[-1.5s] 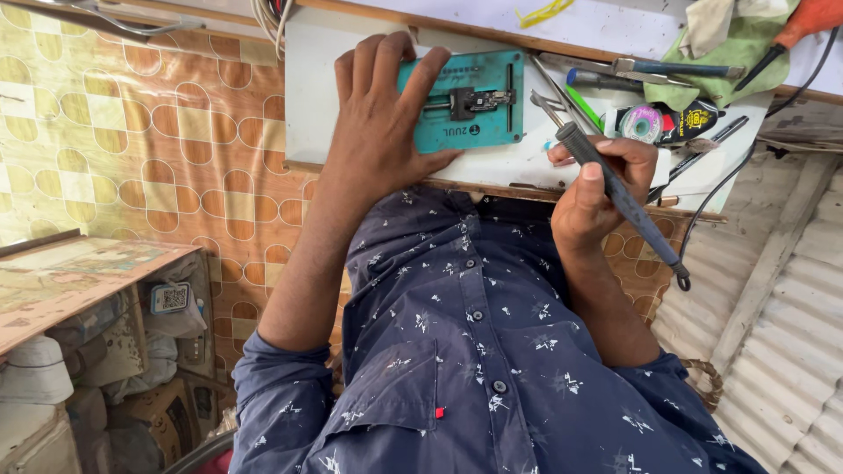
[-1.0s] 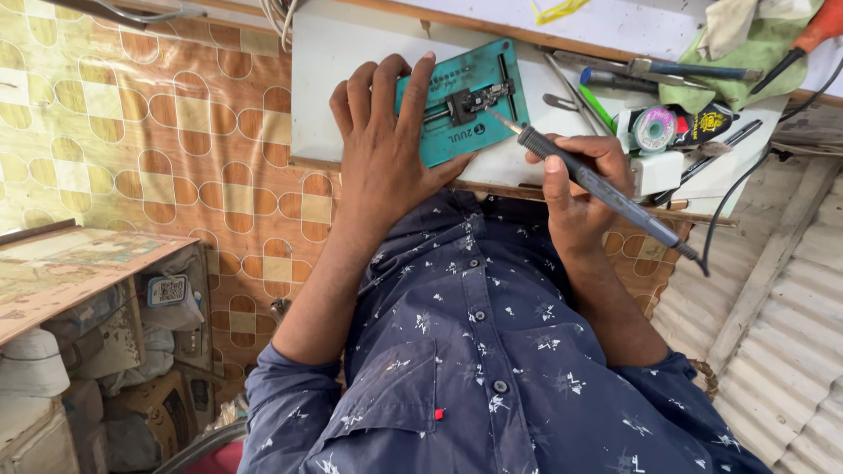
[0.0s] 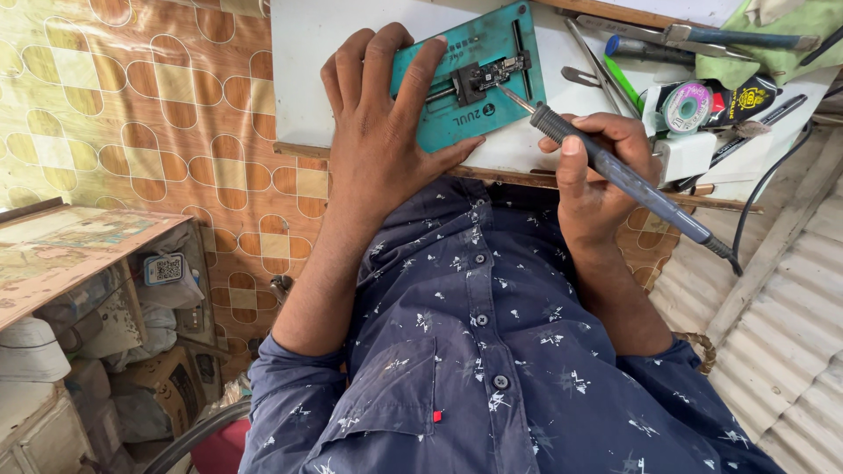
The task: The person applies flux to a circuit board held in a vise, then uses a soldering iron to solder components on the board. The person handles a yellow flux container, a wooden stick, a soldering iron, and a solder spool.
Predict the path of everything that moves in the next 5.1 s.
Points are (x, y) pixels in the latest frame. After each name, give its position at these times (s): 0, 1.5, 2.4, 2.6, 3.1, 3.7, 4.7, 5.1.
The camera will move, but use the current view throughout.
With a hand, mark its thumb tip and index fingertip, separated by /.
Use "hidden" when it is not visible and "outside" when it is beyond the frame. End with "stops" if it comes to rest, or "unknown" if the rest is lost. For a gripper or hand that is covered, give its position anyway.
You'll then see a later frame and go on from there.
grey-blue soldering iron: (619, 174) (620, 172) (617, 172) (617, 171) (618, 172) (618, 172) (625, 174) (573, 189)
right hand: (566, 136)/(582, 126) (570, 135)/(583, 124) (564, 136)/(578, 125) (564, 136)/(578, 125) (564, 136)/(578, 125) (562, 138)/(578, 126) (582, 138)/(594, 126) (540, 163)/(573, 140)

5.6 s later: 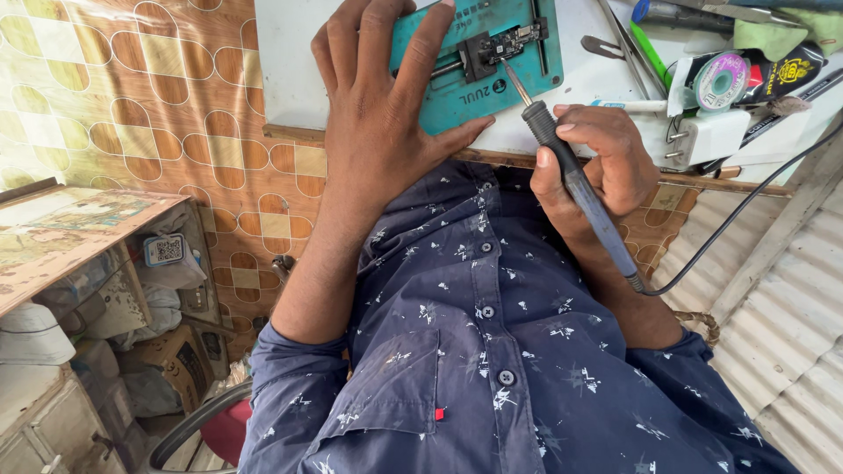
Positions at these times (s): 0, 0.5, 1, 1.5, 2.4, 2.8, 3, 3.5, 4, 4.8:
grey-blue soldering iron: (577, 180) (577, 179) (577, 179) (581, 176) (581, 177) (582, 175) (583, 173) (584, 174) (588, 173) (595, 173)
right hand: (532, 143)/(566, 126) (539, 141)/(572, 125) (538, 142)/(569, 123) (542, 141)/(572, 121) (542, 143)/(572, 122) (546, 144)/(575, 121) (549, 142)/(578, 122) (550, 142)/(579, 121) (554, 140)/(581, 119) (566, 142)/(591, 119)

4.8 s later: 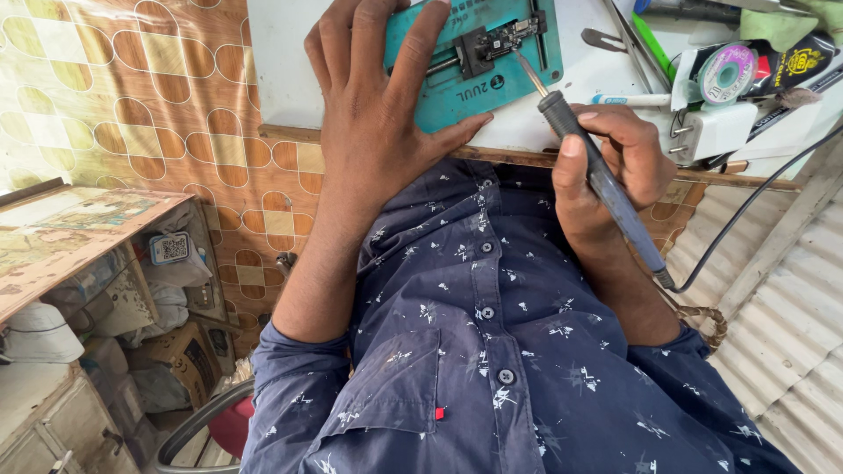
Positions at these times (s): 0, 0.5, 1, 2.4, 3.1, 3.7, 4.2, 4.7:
grey-blue soldering iron: (597, 170) (593, 170) (597, 170) (587, 168) (582, 169) (580, 170) (594, 172) (625, 160)
left hand: (474, 126)/(437, 11) (477, 124)/(435, 10) (474, 124)/(436, 7) (466, 121)/(434, 9) (467, 118)/(433, 7) (468, 116)/(431, 6) (473, 113)/(443, 10) (465, 111)/(427, 2)
right hand: (567, 139)/(593, 115) (560, 140)/(587, 114) (564, 138)/(590, 117) (549, 142)/(581, 124) (537, 135)/(574, 119) (537, 136)/(574, 120) (561, 139)/(594, 118) (569, 120)/(606, 107)

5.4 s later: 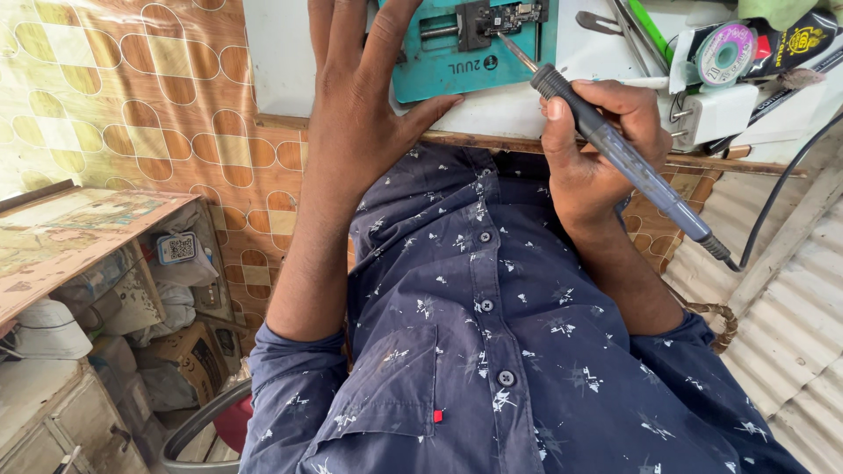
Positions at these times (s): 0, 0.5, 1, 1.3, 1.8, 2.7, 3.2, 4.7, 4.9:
grey-blue soldering iron: (615, 146) (617, 147) (614, 147) (612, 146) (617, 146) (611, 154) (589, 156) hidden (672, 171)
right hand: (553, 101)/(587, 90) (556, 101)/(587, 92) (554, 100)/(585, 91) (551, 101)/(583, 89) (555, 97)/(586, 87) (569, 112)/(598, 97) (544, 118)/(581, 104) unknown

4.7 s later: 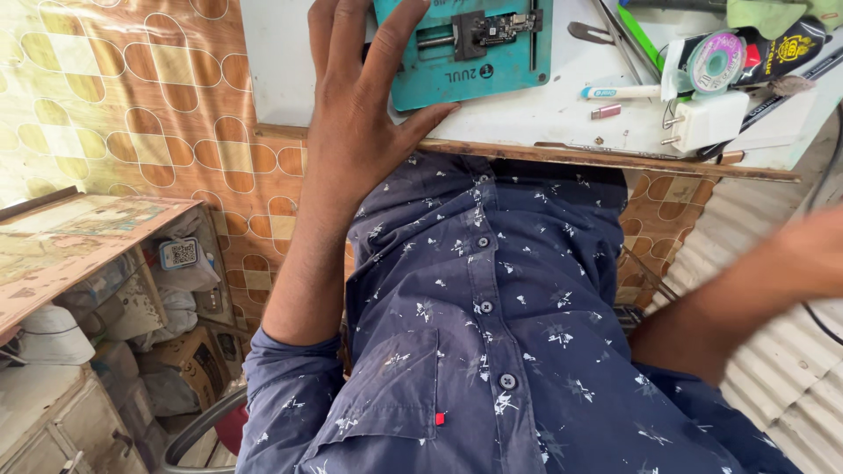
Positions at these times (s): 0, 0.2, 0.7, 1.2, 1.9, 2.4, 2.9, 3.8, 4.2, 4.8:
grey-blue soldering iron: hidden (669, 179) (614, 156) (617, 156) (620, 156) (625, 153) (632, 154) (633, 155) (633, 154) (619, 154)

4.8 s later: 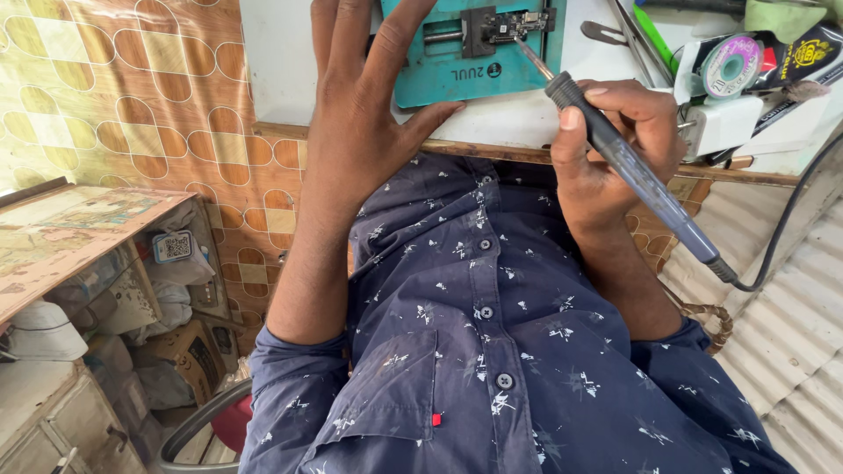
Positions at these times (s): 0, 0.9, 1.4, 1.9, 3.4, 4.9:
grey-blue soldering iron: (626, 158) (616, 159) (620, 160) (619, 162) (607, 172) (572, 171)
right hand: (565, 110)/(600, 97) (561, 109)/(595, 98) (560, 110)/(595, 100) (561, 108)/(596, 99) (557, 113)/(593, 105) (544, 139)/(573, 126)

